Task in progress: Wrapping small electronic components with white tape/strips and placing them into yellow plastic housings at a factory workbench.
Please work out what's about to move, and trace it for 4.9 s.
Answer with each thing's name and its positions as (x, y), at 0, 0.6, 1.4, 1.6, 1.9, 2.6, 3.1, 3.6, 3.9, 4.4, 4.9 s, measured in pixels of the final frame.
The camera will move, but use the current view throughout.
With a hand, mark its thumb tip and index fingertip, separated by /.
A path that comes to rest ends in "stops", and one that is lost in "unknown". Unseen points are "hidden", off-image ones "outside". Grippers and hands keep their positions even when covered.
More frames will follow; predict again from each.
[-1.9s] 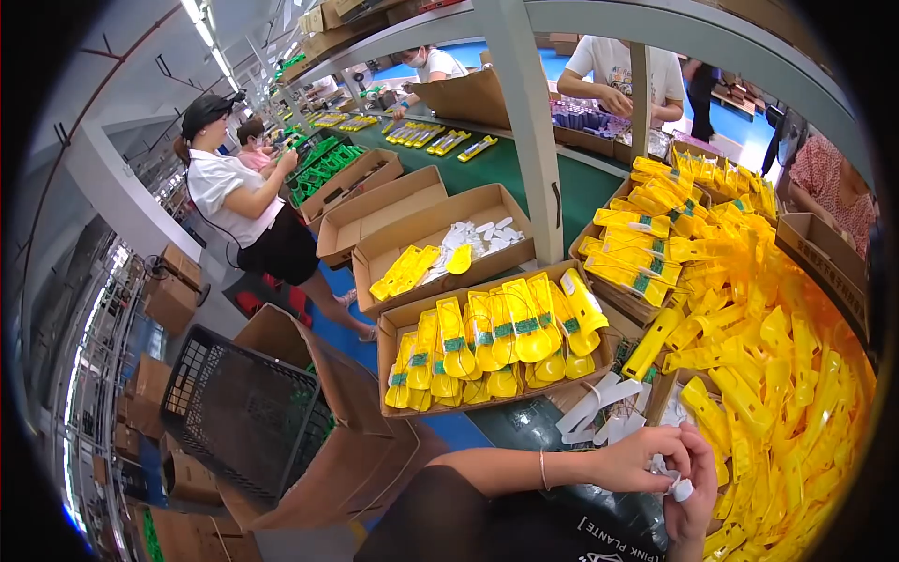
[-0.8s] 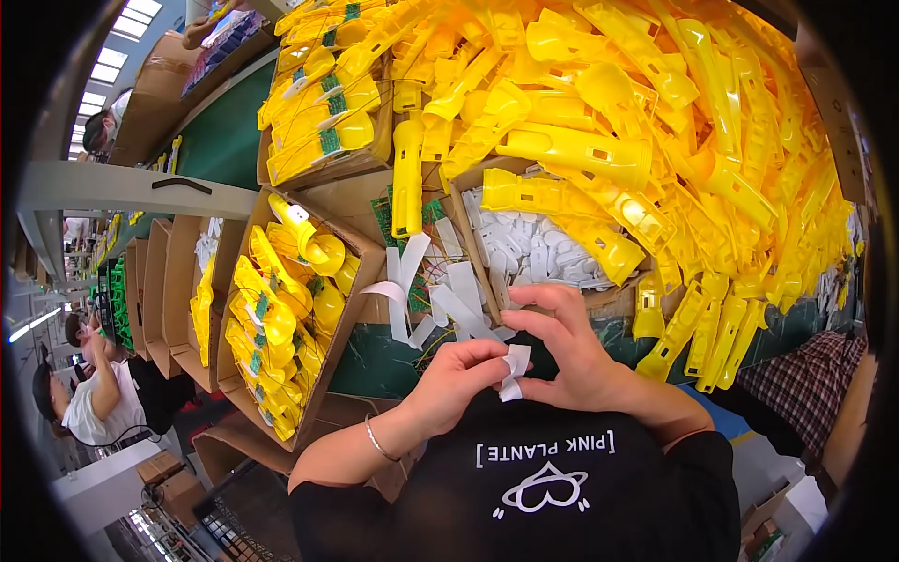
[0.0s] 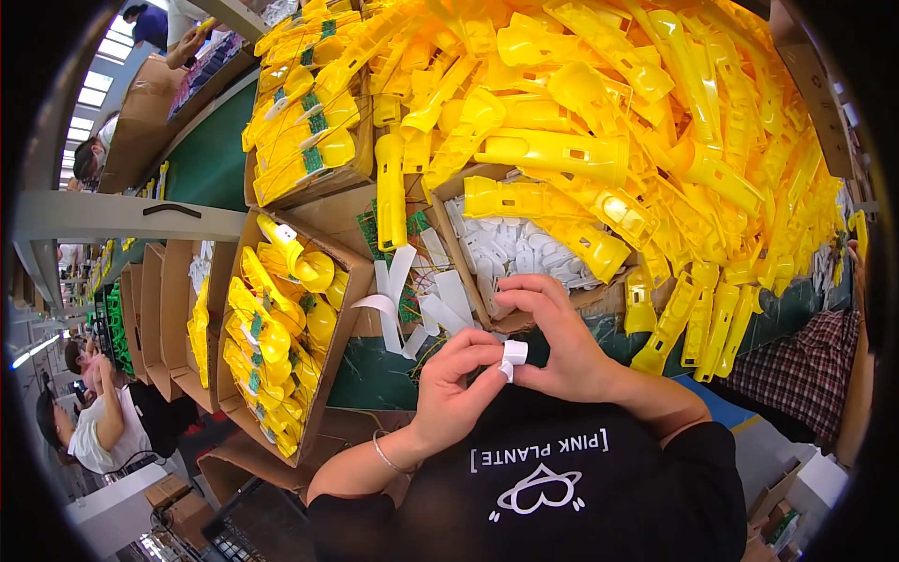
white tape piece: (514, 355) (535, 322) (556, 325) (563, 330) (564, 331) (554, 321) (577, 316) (563, 313) (563, 321) (586, 325) (582, 360)
left hand: (504, 373)/(514, 358) (468, 356)/(493, 315) (547, 366)/(529, 355) (546, 368)/(528, 358) (544, 362)/(526, 356) (531, 357)/(516, 350) (502, 323)/(482, 302) (546, 352)/(532, 344) (539, 355)/(524, 348) (525, 343)/(515, 317) (547, 369)/(556, 347)
right hand: (508, 366)/(502, 301) (544, 297)/(553, 241) (555, 294)/(561, 280) (554, 300)/(559, 289) (550, 301)/(565, 289) (533, 298)/(553, 291) (549, 299)/(554, 286) (535, 299)/(537, 282) (534, 307)/(535, 283) (568, 308)/(538, 279) (553, 354)/(478, 286)

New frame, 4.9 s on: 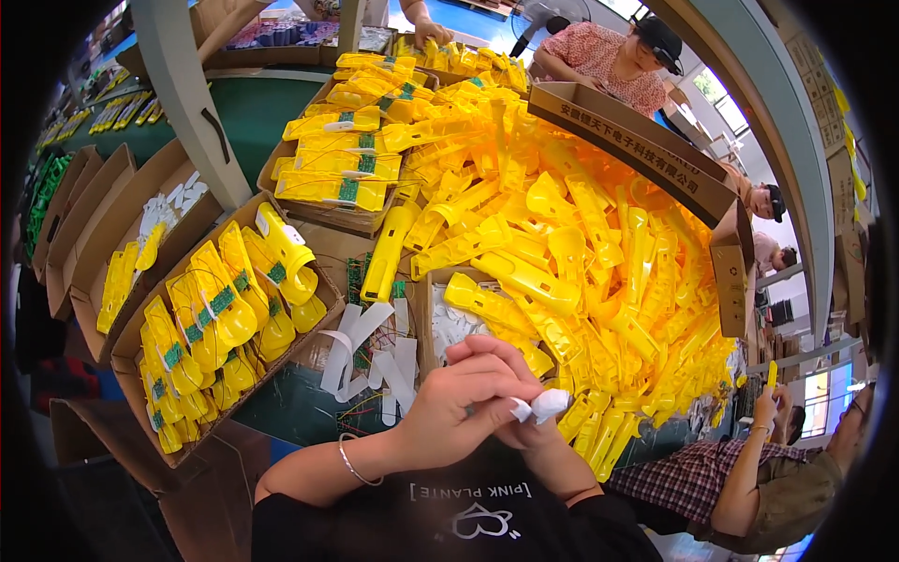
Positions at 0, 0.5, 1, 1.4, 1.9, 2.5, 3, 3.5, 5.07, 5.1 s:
white tape piece: (549, 403) (525, 399) (470, 424) (485, 388) (486, 378) (464, 379) (402, 342) hidden hidden hidden
curled white tape strip: (339, 348) (339, 348) (339, 348) (339, 348) (340, 335) (290, 348) (303, 370) (349, 355) (351, 348) (352, 346)
long white tape strip: (369, 322) (369, 322) (369, 322) (369, 322) (369, 322) (369, 322) (369, 322) (363, 312) (347, 395) (349, 396)
left hand: (519, 410)/(533, 394) (504, 410)/(523, 377) (463, 421)/(476, 405) (351, 385)/(343, 371) (346, 360)/(337, 355) (297, 360)/(301, 350) (313, 381)/(313, 363) (354, 365)/(342, 343) (355, 378)/(364, 353) (354, 375)/(363, 354)
right hand: (537, 393)/(477, 345) (514, 388)/(454, 367) (459, 411)/(458, 386) (475, 381)/(464, 377) (480, 367)/(468, 372) (447, 379)/(448, 379) (416, 337)/(400, 330) (401, 341)/(395, 334) (403, 359)/(406, 352) (400, 360)/(404, 354)

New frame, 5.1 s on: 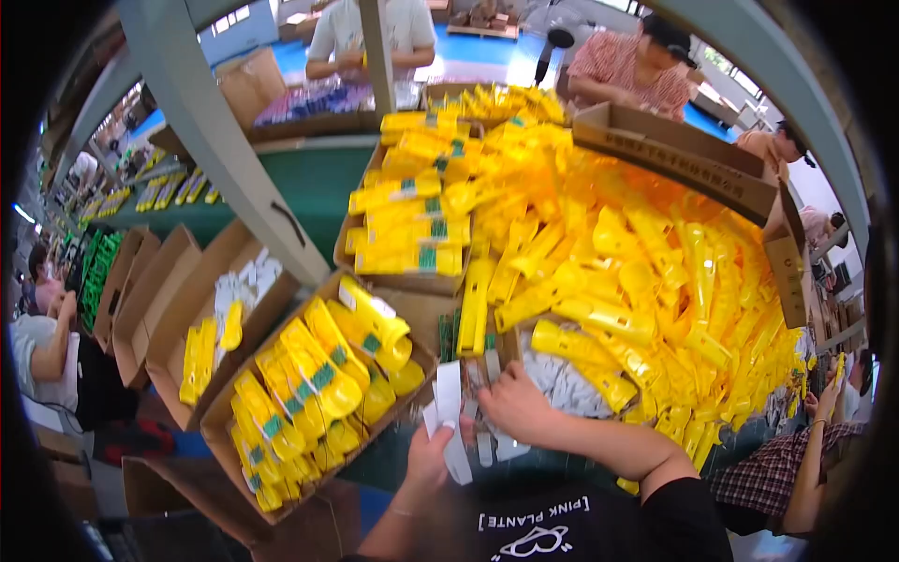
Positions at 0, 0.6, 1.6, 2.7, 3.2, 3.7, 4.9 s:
white tape piece: hidden hidden (533, 416) (534, 413) (519, 404) hidden (543, 423)
curled white tape strip: (448, 400) (447, 405) (488, 402) (481, 406) (460, 374) (458, 367) (502, 368)
long white tape strip: (451, 447) (440, 436) (476, 424) (471, 449) (471, 426) (467, 437) (479, 376)
wide white tape strip: (504, 441) (504, 441) (486, 466) (523, 435) (511, 425) (479, 421) (515, 412)
left hand: (452, 426)/(458, 404) (449, 419)/(458, 404) (486, 432)/(493, 413) (485, 420)/(495, 393) (464, 370)/(479, 355) (457, 364)/(479, 354) (511, 404)/(511, 396)
right hand: (494, 407)/(497, 400) (492, 404)/(495, 400) (522, 423)/(522, 415) (535, 414)/(526, 409) (522, 404)/(507, 400) (497, 434)/(468, 435) (530, 424)/(531, 396)

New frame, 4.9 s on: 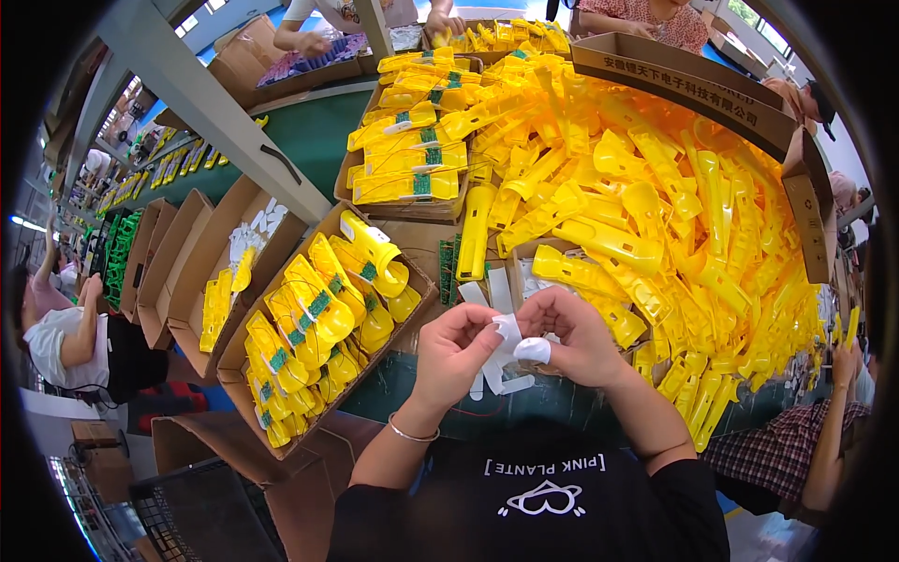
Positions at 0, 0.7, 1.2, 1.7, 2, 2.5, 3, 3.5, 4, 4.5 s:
white tape piece: (532, 350) (520, 377) (540, 328) (588, 324) (543, 377) hidden hidden hidden (627, 380) (674, 353)
wide white tape strip: (504, 337) (503, 347) (547, 292) (512, 294) (537, 322) (561, 290) (570, 272) (548, 358) (571, 355) (618, 368)
left hand: (499, 328)/(500, 320) (480, 297)/(481, 293) (508, 360)/(510, 353) (487, 346)/(491, 341) (502, 362)/(511, 357) (521, 363)/(523, 365) (532, 354)/(532, 362) (532, 347)/(531, 354) (482, 303)/(477, 307) (470, 316)/(468, 300)
right hand: (519, 349)/(520, 320) (511, 377)/(502, 357) (535, 323)/(540, 314) (568, 316)/(578, 307) (553, 363)/(532, 365) (552, 370)/(536, 369) (555, 366)/(540, 358) (561, 361)/(549, 357) (608, 364)/(632, 367) (667, 347)/(681, 338)

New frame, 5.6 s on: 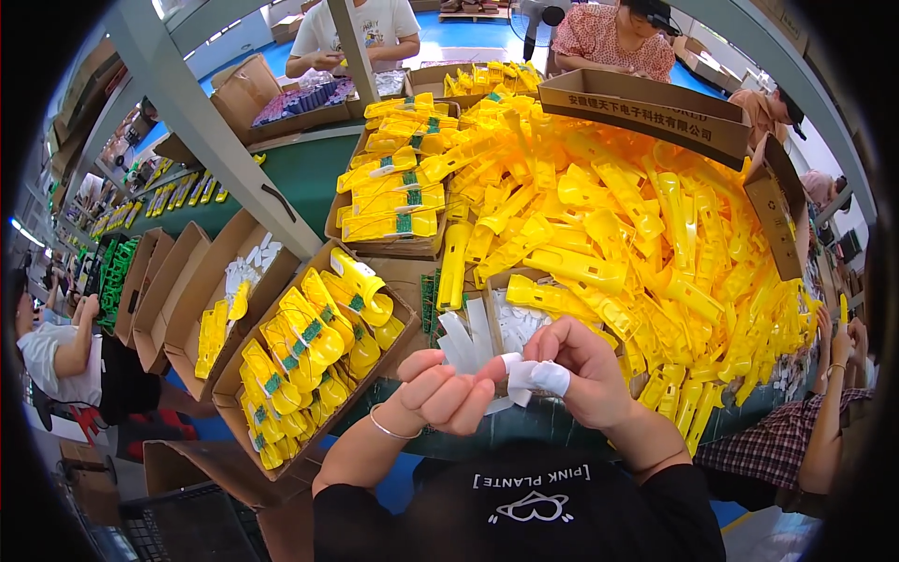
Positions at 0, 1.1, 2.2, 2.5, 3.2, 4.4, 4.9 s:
white tape piece: (551, 378) (545, 393) (502, 410) (480, 415) (482, 403) (502, 404) (503, 406)
wide white tape strip: (518, 377) (523, 385) (441, 376) (442, 378) (433, 351) (463, 381) (465, 380)
left hand: (495, 358)/(490, 386) (505, 386)/(526, 401) (460, 357)/(457, 338) (458, 354)/(454, 340) (444, 334)/(447, 324) (447, 350)/(440, 337) (452, 345)/(448, 338)
right hand: (534, 376)/(547, 362) (525, 387)/(536, 371) (475, 409)/(477, 334) (465, 407)/(466, 345) (462, 399)/(471, 337) (486, 403)/(480, 393) (489, 403)/(486, 395)

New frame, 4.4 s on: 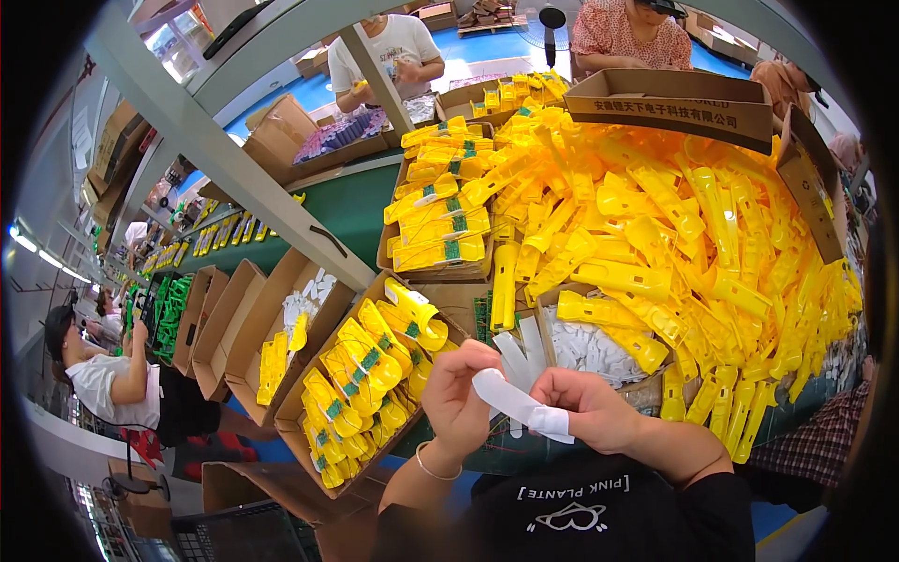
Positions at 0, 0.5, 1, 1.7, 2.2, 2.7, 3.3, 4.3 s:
white tape piece: (549, 420) (550, 422) (548, 409) (549, 414) (581, 384) (612, 352) (575, 405) (559, 391)
wide white tape strip: (511, 400) (513, 399) (508, 392) (522, 413) (564, 441) (573, 449) (566, 440) (562, 438)
left hand: (495, 373)/(487, 361) (499, 368)/(496, 361) (498, 374)/(491, 360) (535, 407)/(533, 362) (570, 441)/(581, 416) (575, 462)/(578, 469) (572, 463)/(581, 459) (565, 456)/(579, 429)
right hand: (534, 420)/(529, 411) (536, 421)/(534, 413) (536, 408)/(535, 401) (538, 411)/(541, 395) (577, 410)/(567, 415) (595, 363)/(578, 343) (563, 408)/(548, 399) (550, 398)/(540, 382)

